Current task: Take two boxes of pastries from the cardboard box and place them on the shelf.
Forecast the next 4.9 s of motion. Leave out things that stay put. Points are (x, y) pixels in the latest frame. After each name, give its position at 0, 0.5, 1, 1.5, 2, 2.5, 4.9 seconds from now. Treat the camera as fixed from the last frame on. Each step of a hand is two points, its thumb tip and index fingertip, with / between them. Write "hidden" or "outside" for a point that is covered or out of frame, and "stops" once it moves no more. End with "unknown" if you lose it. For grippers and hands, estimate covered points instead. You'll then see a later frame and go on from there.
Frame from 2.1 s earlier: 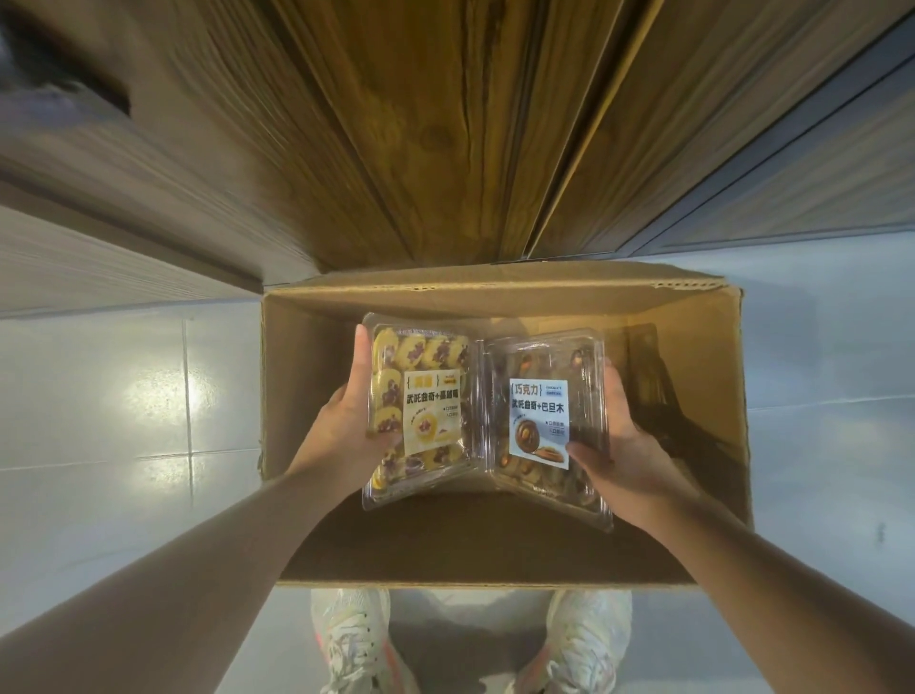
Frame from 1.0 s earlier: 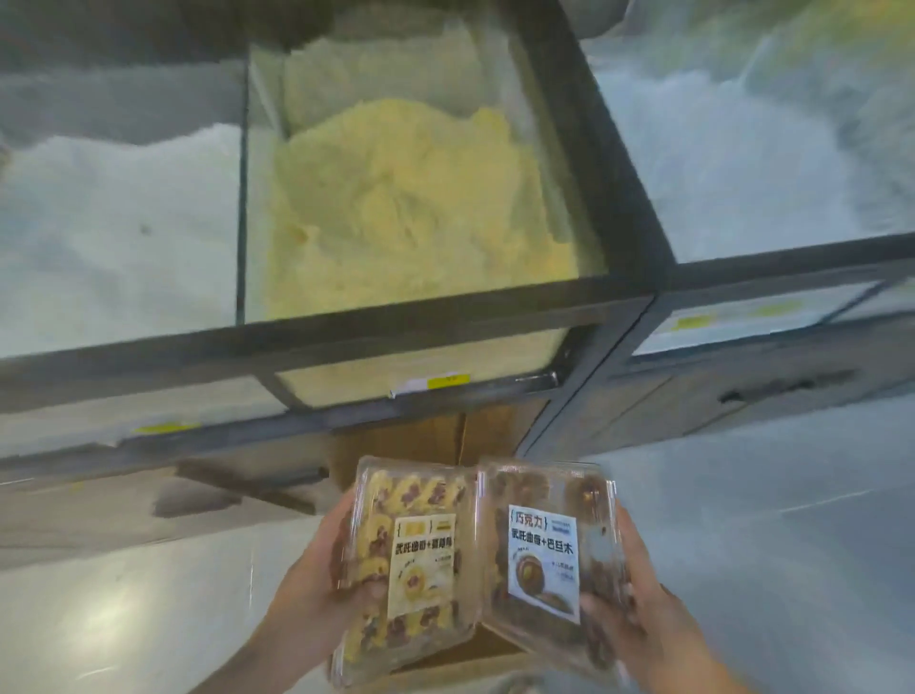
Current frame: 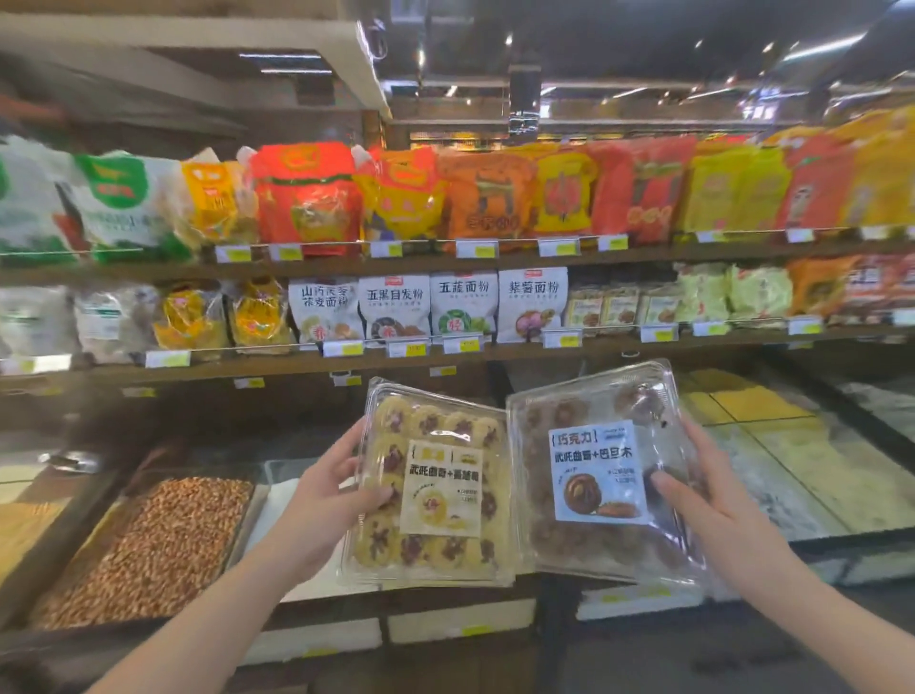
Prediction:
clear box of yellow cranberry cookies: (433, 488) (449, 468) (492, 475) outside hidden hidden hidden
clear box of chocolate almond cookies: (603, 475) (638, 454) (726, 511) outside hidden hidden hidden
left hand: (391, 493)/(380, 419) (408, 470)/(392, 398) (451, 467)/(453, 383) (723, 664)/(731, 518) unknown
right hand: (654, 469)/(668, 409) (697, 444)/(724, 385) (826, 525)/(867, 437) unknown

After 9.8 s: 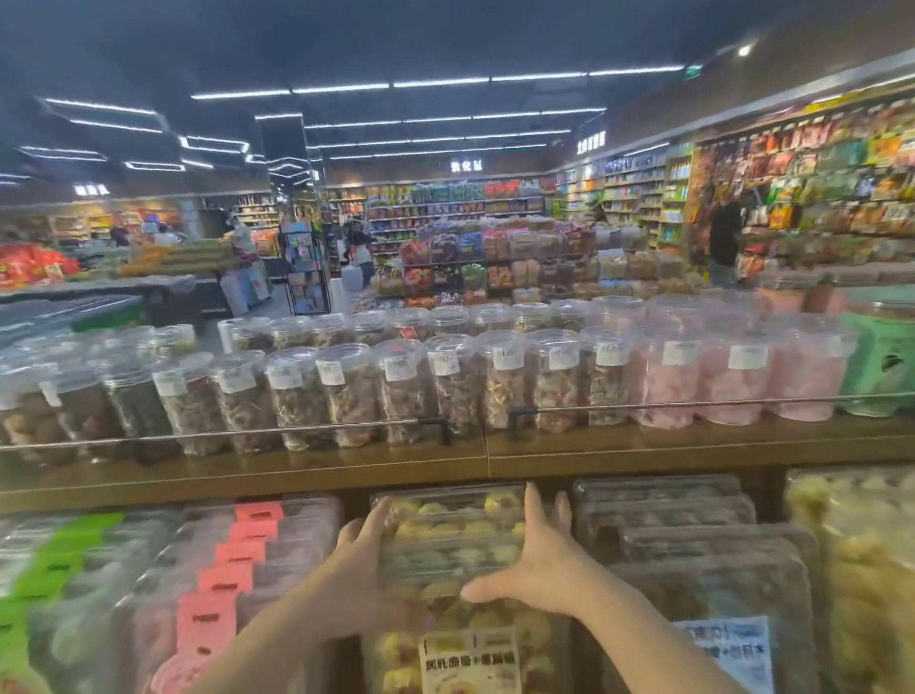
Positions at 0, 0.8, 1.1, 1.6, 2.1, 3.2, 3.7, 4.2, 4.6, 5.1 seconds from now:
clear box of yellow cranberry cookies: (462, 651) (456, 673) (456, 668) (439, 661) stops
clear box of chocolate almond cookies: (711, 644) (711, 644) (711, 644) (711, 644) (711, 644) (704, 662) (709, 666) (696, 651) stops
left hand: (437, 622)/(386, 489) (426, 618)/(389, 484) (421, 616)/(392, 485) (530, 693)/(489, 532) outside/(632, 555) (670, 626)/(599, 476) (680, 626)/(618, 482) outside/(743, 571) outside outside/(905, 582)
right hand: (463, 589)/(535, 477) (454, 596)/(499, 478) (461, 599)/(496, 475) outside/(743, 532) (853, 667)/(831, 515) (707, 594)/(711, 467) (719, 603)/(719, 467) outside outside outside

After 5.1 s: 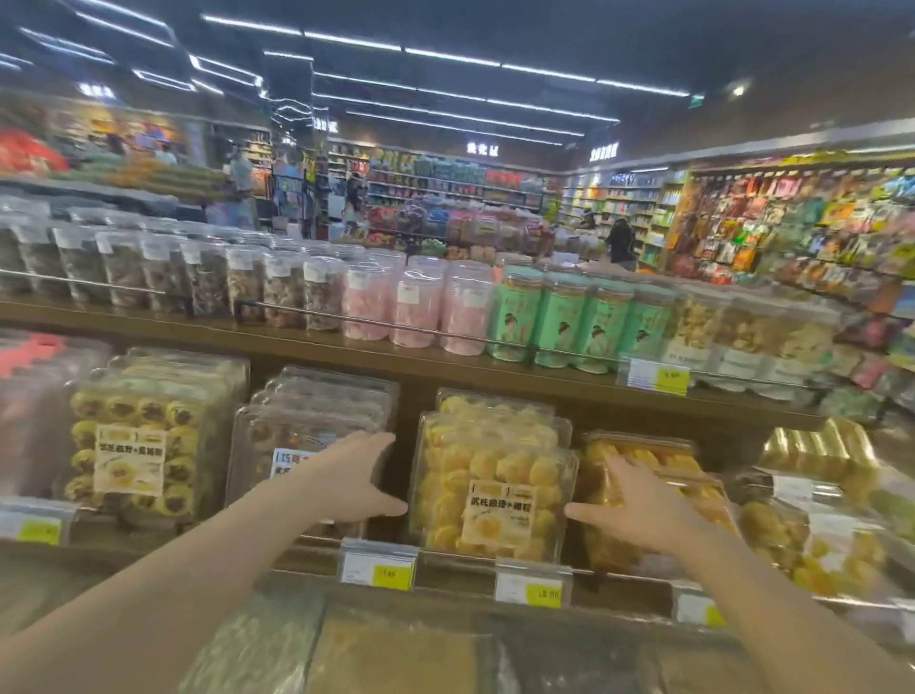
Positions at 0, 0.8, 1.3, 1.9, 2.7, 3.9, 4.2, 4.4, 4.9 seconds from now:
left hand: (408, 506)/(395, 429) (476, 470)/(446, 383) (472, 469)/(446, 385) (496, 496)/(479, 403) (672, 559)/(620, 456) (692, 530)/(617, 430) (683, 520)/(611, 440) (680, 498)/(601, 437) (826, 569)/(722, 473)
right hand: (560, 507)/(602, 444) (504, 461)/(538, 395) (501, 462)/(533, 396) (594, 520)/(615, 429) (790, 585)/(799, 489) (704, 525)/(693, 436) (689, 514)/(678, 447) (721, 509)/(710, 441) outside

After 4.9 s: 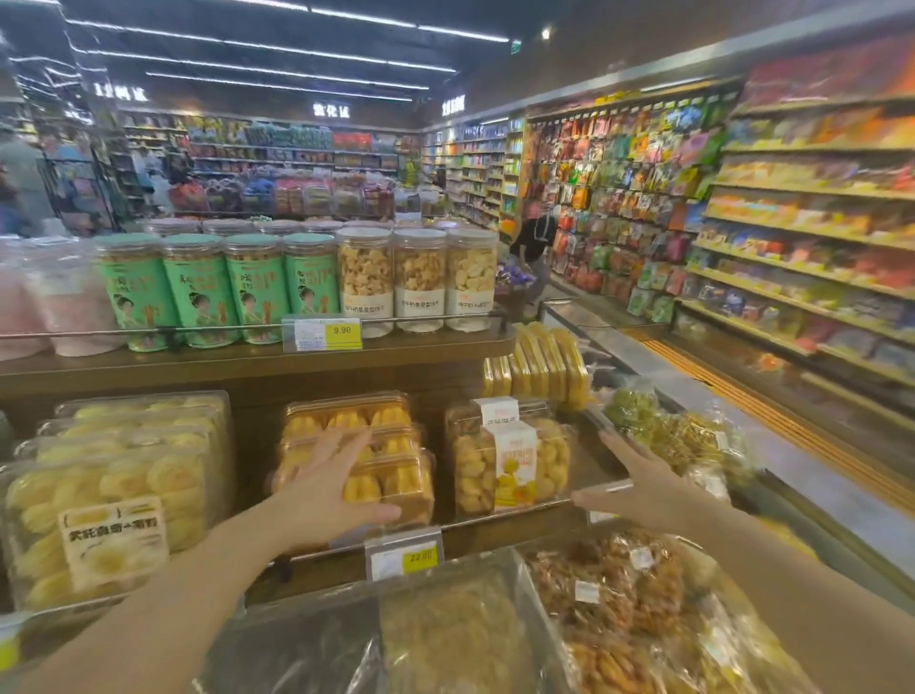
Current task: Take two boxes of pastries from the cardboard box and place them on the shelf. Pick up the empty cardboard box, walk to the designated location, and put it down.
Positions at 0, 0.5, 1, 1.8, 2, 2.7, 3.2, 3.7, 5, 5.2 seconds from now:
left hand: (408, 510)/(372, 427) (431, 520)/(389, 446) (179, 590)/(158, 495) outside unknown
right hand: (573, 495)/(601, 431) (559, 518)/(559, 428) (419, 549)/(442, 459) outside/(20, 645) outside unknown

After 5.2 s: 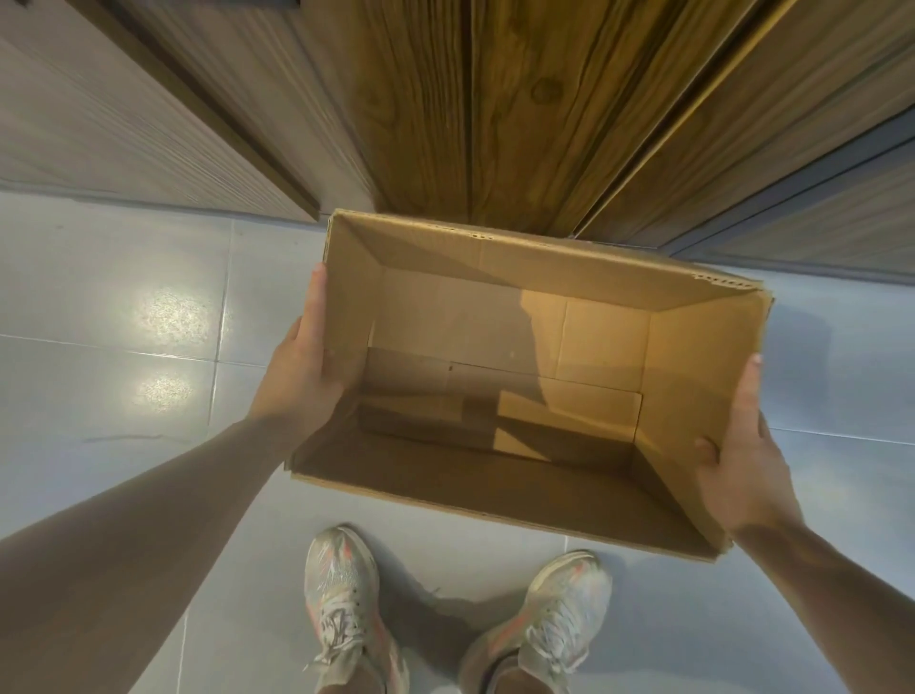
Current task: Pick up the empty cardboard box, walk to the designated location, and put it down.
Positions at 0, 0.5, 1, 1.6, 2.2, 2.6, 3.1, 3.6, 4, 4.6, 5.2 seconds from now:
open brown cardboard box: (518, 389) (440, 458) hidden hidden hidden hidden hidden hidden hidden hidden hidden
left hand: (347, 355)/(320, 264) outside unknown
right hand: (696, 431)/(754, 350) (899, 530)/outside unknown

